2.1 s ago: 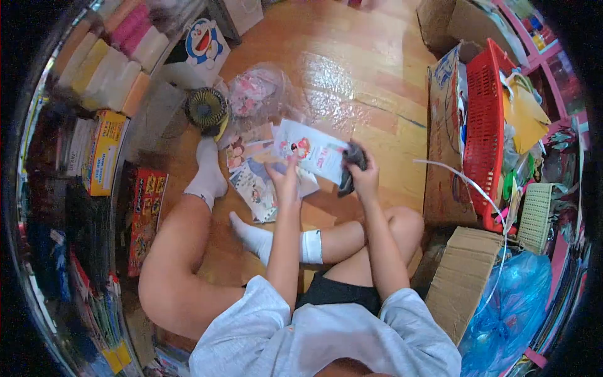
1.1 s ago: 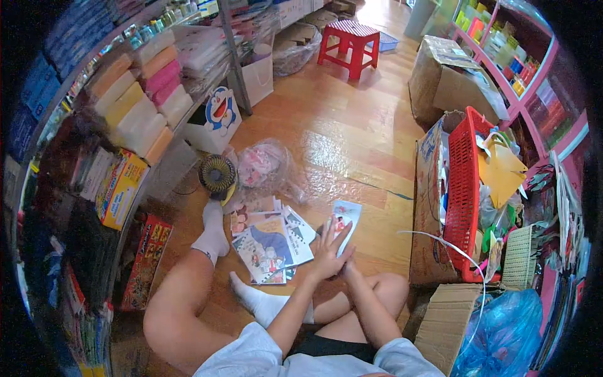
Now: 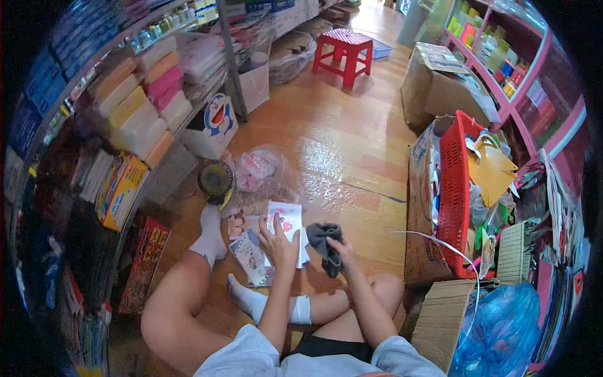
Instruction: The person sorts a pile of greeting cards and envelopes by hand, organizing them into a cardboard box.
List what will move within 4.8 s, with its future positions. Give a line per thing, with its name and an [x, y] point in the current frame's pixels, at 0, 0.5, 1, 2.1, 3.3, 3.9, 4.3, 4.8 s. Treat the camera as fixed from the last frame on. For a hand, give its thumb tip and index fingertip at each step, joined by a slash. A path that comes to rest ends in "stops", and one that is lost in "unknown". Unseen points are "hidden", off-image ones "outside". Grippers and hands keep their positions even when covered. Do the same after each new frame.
white floral 20-10 greeting card: [285, 226] [261, 248] [268, 254] [274, 264] hidden hidden hidden hidden
stack of assorted greeting cards: [254, 256] [254, 256] [254, 256] [257, 256] [283, 279] [270, 284] [257, 289] [258, 295]
left hand: [298, 234]/[275, 216] [254, 248]/[229, 236] [257, 250]/[233, 238] [271, 246]/[261, 240] [280, 261]/[281, 250] [258, 269]/[267, 250] [280, 270]/[288, 246] [261, 277]/[268, 244]
right hand: [328, 239]/[325, 232] [325, 244]/[334, 228] [303, 253]/[312, 247] [293, 252]/[299, 247] [319, 263]/[336, 242] [302, 276]/[307, 253] [291, 282]/[293, 257] [290, 284]/[283, 269]

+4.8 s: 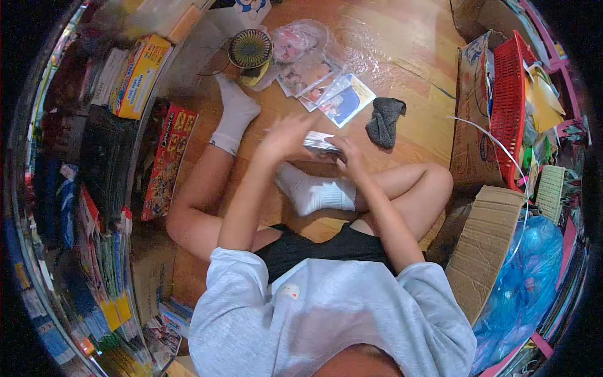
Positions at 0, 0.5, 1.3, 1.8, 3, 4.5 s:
stack of assorted greeting cards: [318, 147] [317, 145] [303, 139] [321, 137] stops
left hand: [307, 146]/[319, 103] [293, 138]/[303, 127] [306, 152]/[312, 126] [319, 129]/[320, 125] [318, 133]/[317, 128] [318, 134]/[318, 129]
right hand: [337, 158]/[331, 139] [336, 155]/[336, 132] [337, 156]/[334, 132] [108, 340]/[85, 292] [127, 344]/[119, 312] [164, 365]/[160, 338]

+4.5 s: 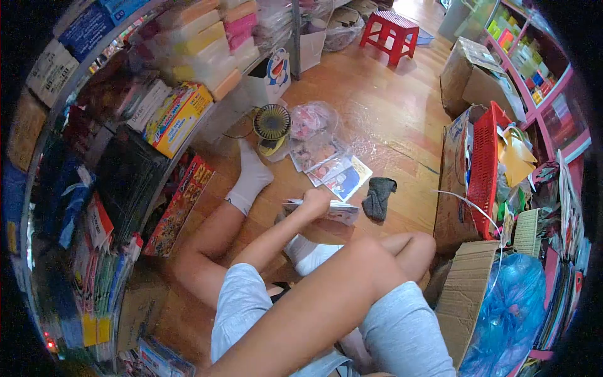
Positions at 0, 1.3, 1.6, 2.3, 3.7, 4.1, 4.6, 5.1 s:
white floral 20-10 greeting card: hidden hidden hidden hidden hidden hidden [328, 218] [324, 241]
stack of assorted greeting cards: [322, 211] [327, 211] [316, 214] [332, 201] [329, 198] [328, 198] [328, 214] [319, 236]
left hand: [324, 206]/[323, 202] [315, 217]/[322, 198] [288, 186]/[282, 182] [293, 189]/[305, 190] [300, 187]/[306, 190] [288, 189]/[306, 189] [292, 191]/[303, 202] [316, 231]/[320, 222]
right hand: outside/[176, 356] [346, 204]/[343, 200] [343, 206]/[339, 209] [366, 196]/[358, 202] [358, 195]/[351, 192] [358, 196]/[347, 196] [363, 192]/[354, 207] [305, 196]/[322, 206]

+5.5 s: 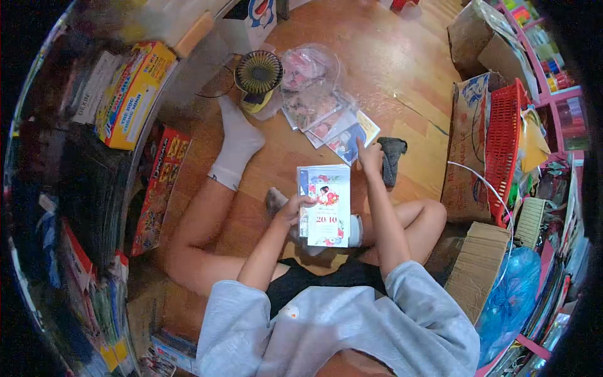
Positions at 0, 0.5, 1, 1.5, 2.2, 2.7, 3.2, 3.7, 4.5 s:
stack of assorted greeting cards: [322, 205] [324, 201] [319, 194] [324, 202] [317, 195] [319, 201] [322, 191] [319, 182] [322, 174]
blue and yellow greeting card: [354, 138] [359, 134] [337, 196] [326, 206] [318, 199] [319, 207] [322, 197] [321, 194] hidden
bunch of pink cards in plastic sleeves: [318, 113] [318, 113] [318, 113] [318, 113] [317, 111] [344, 122] [346, 167] hidden hidden
left hand: [313, 201]/[323, 193] [315, 196]/[326, 191] [315, 192]/[321, 186] [314, 196]/[321, 191] [301, 191]/[310, 188] [305, 196]/[316, 191] [302, 192]/[311, 184] [313, 188]/[312, 174] [321, 187]/[293, 148]
right hand: [358, 136]/[371, 144] [363, 140]/[382, 141] [354, 193]/[361, 188] [355, 142]/[352, 153] [326, 105]/[350, 116] [356, 117]/[360, 113] [347, 171]/[344, 158] [329, 180]/[334, 159] [327, 181]/[330, 145]

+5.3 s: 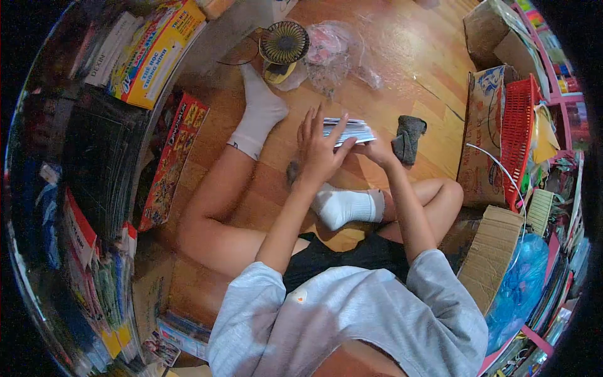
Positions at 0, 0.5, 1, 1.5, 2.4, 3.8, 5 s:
stack of assorted greeting cards: [347, 132] [343, 134] [335, 135] [343, 133] [337, 139] [346, 145] [346, 145]
left hand: [351, 138]/[343, 114] [337, 147]/[317, 112] [332, 146]/[322, 120] [329, 147]/[322, 121] [342, 155]/[320, 115] [338, 154]/[316, 117] [337, 149]/[329, 140]
right hand: [348, 147]/[347, 126] [357, 143]/[352, 121] [350, 128]/[346, 121] [424, 145]/[422, 134] [358, 152]/[356, 144] [390, 117]/[387, 108] [387, 123]/[349, 121]

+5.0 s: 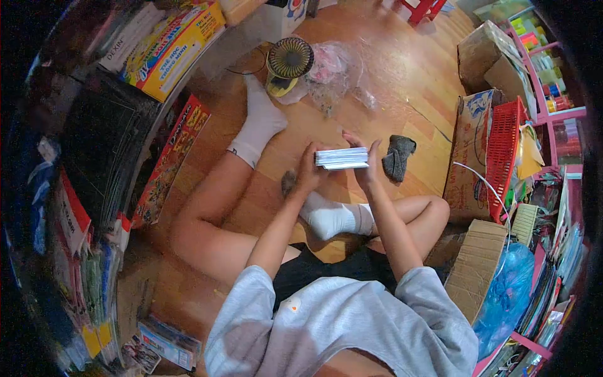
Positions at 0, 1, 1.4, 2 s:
white floral 20-10 greeting card: hidden [427, 223] [510, 183] [434, 65]
stack of assorted greeting cards: [341, 158] [421, 220] [505, 178] [427, 63]
left hand: [333, 162]/[326, 152] [404, 225]/[407, 197] [334, 129]/[340, 131] [281, 80]/[281, 83]
right hand: [381, 140]/[345, 136] [416, 243]/[422, 218] [498, 202]/[498, 176] [425, 66]/[427, 65]

